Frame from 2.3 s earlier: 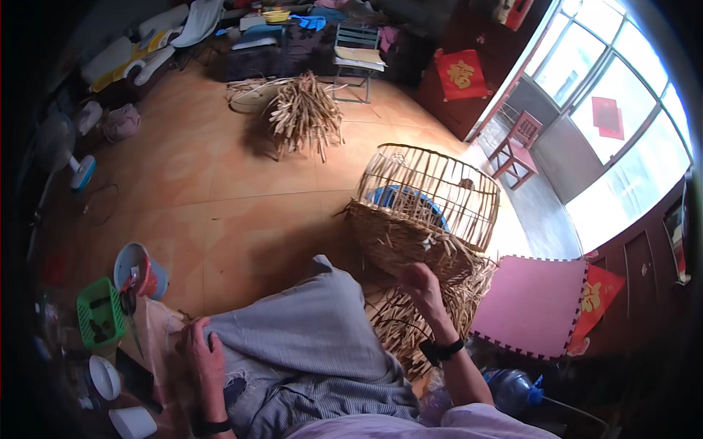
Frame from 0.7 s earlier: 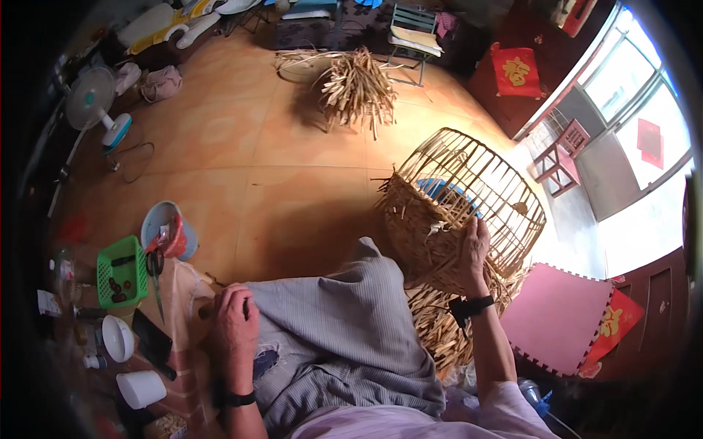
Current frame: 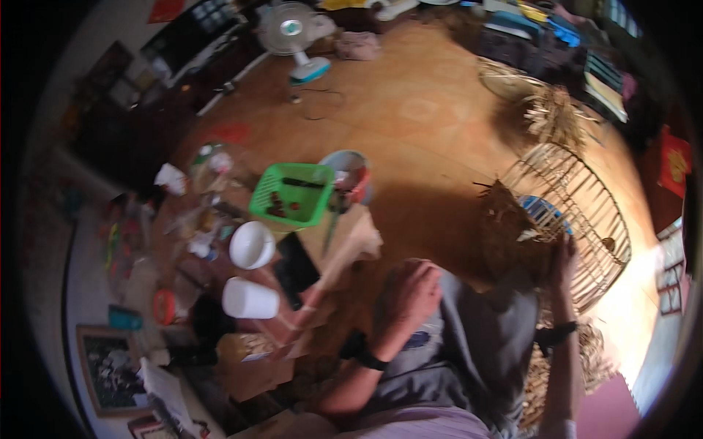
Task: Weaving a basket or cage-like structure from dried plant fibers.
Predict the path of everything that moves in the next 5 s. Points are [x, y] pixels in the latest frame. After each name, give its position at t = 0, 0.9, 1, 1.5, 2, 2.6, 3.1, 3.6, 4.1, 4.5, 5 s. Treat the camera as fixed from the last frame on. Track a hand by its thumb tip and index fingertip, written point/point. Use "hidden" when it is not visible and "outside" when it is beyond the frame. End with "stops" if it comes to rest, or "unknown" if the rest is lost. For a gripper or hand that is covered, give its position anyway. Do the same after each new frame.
partly woven straw basket: [552, 227] [470, 211] [472, 212] [468, 215] [478, 221] [484, 218] [477, 220] stops
dried straw weaving strands: hidden hidden hidden hidden [493, 276] [495, 271] [500, 272] [494, 275] [499, 291] [547, 290] [512, 283]
left hand: [434, 283]/[435, 276] [426, 277]/[423, 271] [425, 277]/[422, 272] [426, 278]/[427, 271] [471, 274]/[483, 262] [474, 263]/[488, 249] [473, 260]/[489, 252] [476, 264]/[488, 253] [477, 277]/[488, 262] stops
right hand: [565, 233]/[557, 242] [499, 230]/[497, 245] [498, 233]/[497, 247] [493, 257]/[491, 248] [513, 292]/[516, 278] [491, 291]/[498, 283] [481, 288]/[490, 281] [476, 299]/[480, 287] [518, 316]/[505, 323] [634, 325]/[619, 327] [483, 305]/[481, 298]

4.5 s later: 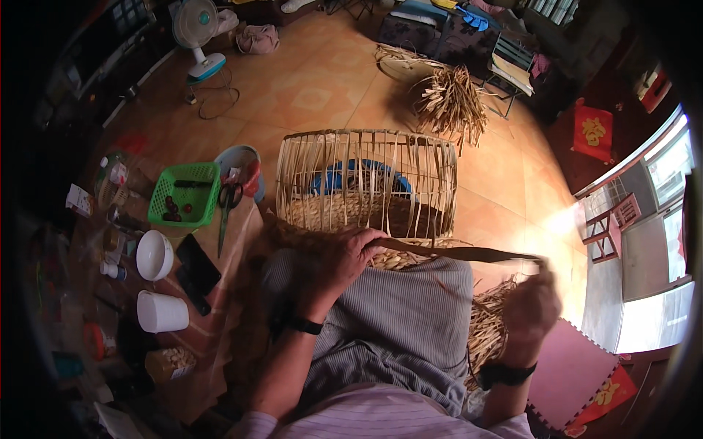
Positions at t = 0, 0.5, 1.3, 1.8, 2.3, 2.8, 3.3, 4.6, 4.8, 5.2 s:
partly woven straw basket: [366, 198] [367, 196] [367, 193] [367, 193] [370, 194] [372, 193] [369, 195] [393, 214] [393, 214] [391, 221]
dried straw weaving strands: [450, 252] [420, 249] [422, 193] [425, 204] [438, 195] [443, 214] [437, 218] [472, 255] [476, 255] [492, 250]
left hand: [381, 249]/[382, 235] [378, 246]/[379, 234] [373, 251]/[378, 216] [371, 253]/[368, 235] [386, 262]/[382, 228] [396, 238]/[383, 244] [393, 238]/[379, 245] [389, 252]/[375, 263] [385, 254]/[372, 264] [381, 265]/[368, 275]
right hand: [561, 271]/[542, 275] [387, 278]/[384, 271] [385, 205]/[380, 202] [383, 221]/[384, 218] [407, 230]/[409, 217] [420, 230]/[418, 230] [417, 232]/[422, 229] [422, 267]/[423, 268] [421, 269]/[422, 268] [429, 278]/[435, 273]

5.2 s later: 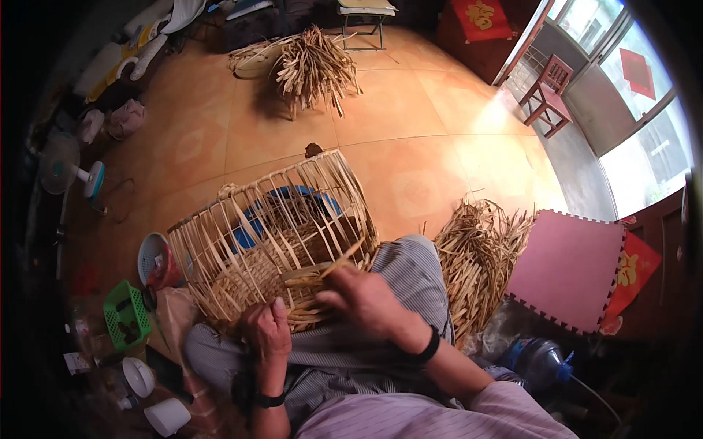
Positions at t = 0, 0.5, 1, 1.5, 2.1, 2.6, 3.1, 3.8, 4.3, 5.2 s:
partly woven straw basket: [275, 241] [272, 238] [266, 220] [268, 236] [268, 236] [268, 236] [268, 236] [264, 233] [264, 223] [266, 255]
grey striped cloth: [335, 346] [359, 335] [351, 318] [331, 337] [328, 339] [310, 346] [332, 345] [306, 344] [319, 365] [319, 365]
dried straw weaving strands: [316, 271] [283, 265] [283, 265] [283, 265] [283, 265] [283, 265] [283, 265] [281, 251] [285, 232] [276, 276]
left hand: [278, 297]/[278, 309] [281, 286]/[281, 297] [276, 239]/[278, 254] [194, 355]/[191, 346] [209, 394]/[217, 382] [142, 372]/[143, 361] [177, 331]/[170, 323] [165, 309]/[162, 309] [232, 331]/[216, 313] [260, 310]/[255, 290]
right hand: [331, 285]/[337, 275] [398, 237]/[403, 239] [406, 202]/[416, 205] [411, 217]/[421, 217] [411, 218]/[419, 216] [437, 205]/[445, 209] [394, 232]/[392, 232] [326, 239]/[333, 238] [315, 227]/[321, 223] [302, 260]/[305, 259]

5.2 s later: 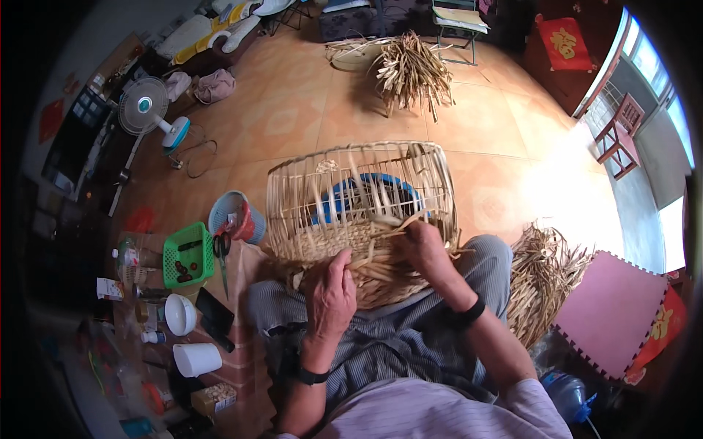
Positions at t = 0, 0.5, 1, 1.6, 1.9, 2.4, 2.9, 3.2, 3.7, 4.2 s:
partly woven straw basket: [360, 225] [357, 222] [360, 223] [358, 224] [356, 223] [352, 226] [354, 225] [359, 224] [368, 208] [363, 214]
dried straw weaving strands: [393, 228] [381, 236] [368, 256] [378, 256] [380, 247] [375, 245] [379, 256] [395, 260] [422, 277] [452, 278]
left hand: [345, 272]/[347, 251] [368, 253]/[359, 235] [340, 228]/[350, 234] [359, 268]/[354, 255] [370, 262]/[362, 246] [374, 239]/[367, 240] [370, 266]/[365, 250] [353, 269]/[352, 254] [353, 262]/[348, 260] [348, 260]/[340, 261]
right hand: [392, 237]/[395, 238] [403, 245]/[398, 232] [390, 274]/[396, 268] [402, 255]/[403, 266] [424, 242]/[417, 251] [424, 239]/[421, 232] [424, 259]/[426, 259] [461, 250]/[448, 260] [434, 285]/[422, 296] [553, 285]/[544, 290]

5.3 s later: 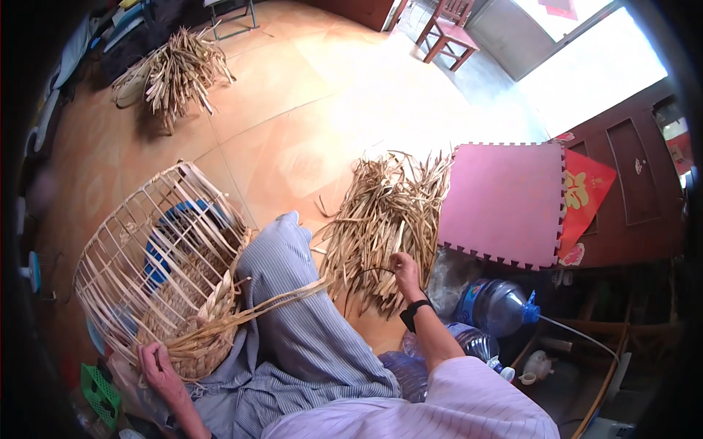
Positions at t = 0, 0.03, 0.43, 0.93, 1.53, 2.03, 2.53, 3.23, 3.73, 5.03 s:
partly woven straw basket: [163, 269] [163, 269] [162, 268] [158, 270] [152, 282] [143, 303] [144, 302] [143, 304] [142, 313] [146, 306]
dried straw weaving strands: [247, 314] [248, 313] [247, 306] [248, 300] [213, 312] [245, 314] [246, 311] [220, 327] [199, 332] [198, 330]
left hand: [160, 347]/[157, 351] [160, 346]/[157, 350] [165, 342]/[161, 347] [167, 340]/[165, 335] [172, 338]/[169, 332] [172, 337]/[169, 332] [174, 337]/[164, 330] [172, 345]/[166, 337] [174, 342]/[170, 329] [177, 343]/[175, 331]
right hand: [395, 263]/[389, 260] [395, 260]/[391, 257] [371, 303]/[371, 299] [372, 282]/[375, 288] [223, 313]/[214, 297] [178, 327]/[181, 317] [183, 337]/[180, 325] [216, 329]/[201, 321] [214, 336]/[193, 320] [191, 406]/[204, 407]

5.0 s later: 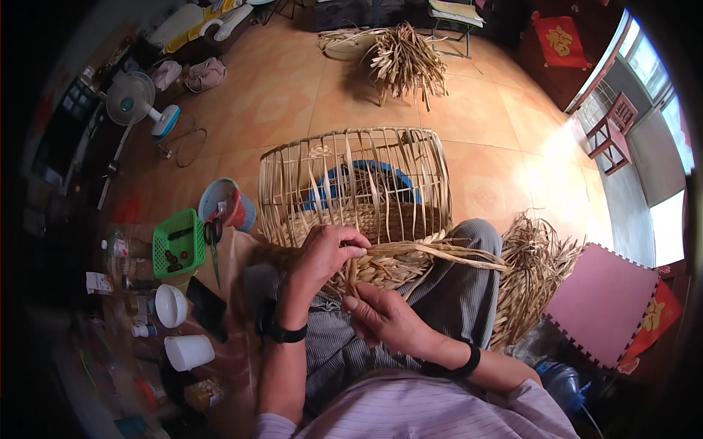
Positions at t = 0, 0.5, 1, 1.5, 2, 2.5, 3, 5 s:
partly woven straw basket: [355, 209] [354, 210] [353, 207] [353, 210] [350, 209] [365, 202] stops
dried straw weaving strands: [406, 251] [408, 249] [418, 247] [389, 189] [379, 209] [390, 260] [399, 278] [416, 271]
left hand: [361, 253]/[364, 244] [365, 262]/[367, 244] [361, 253]/[358, 240] [381, 265]/[368, 231] [381, 266]/[369, 249] [367, 249]/[362, 241] [343, 240]/[339, 242] [351, 243]/[346, 251]
right hand: [348, 305]/[354, 315] [482, 241]/[459, 263] [373, 264]/[371, 258] [371, 203]/[371, 206] [378, 236]/[379, 214] [398, 259]/[400, 254] [438, 295]/[436, 318] [519, 299]/[525, 289]

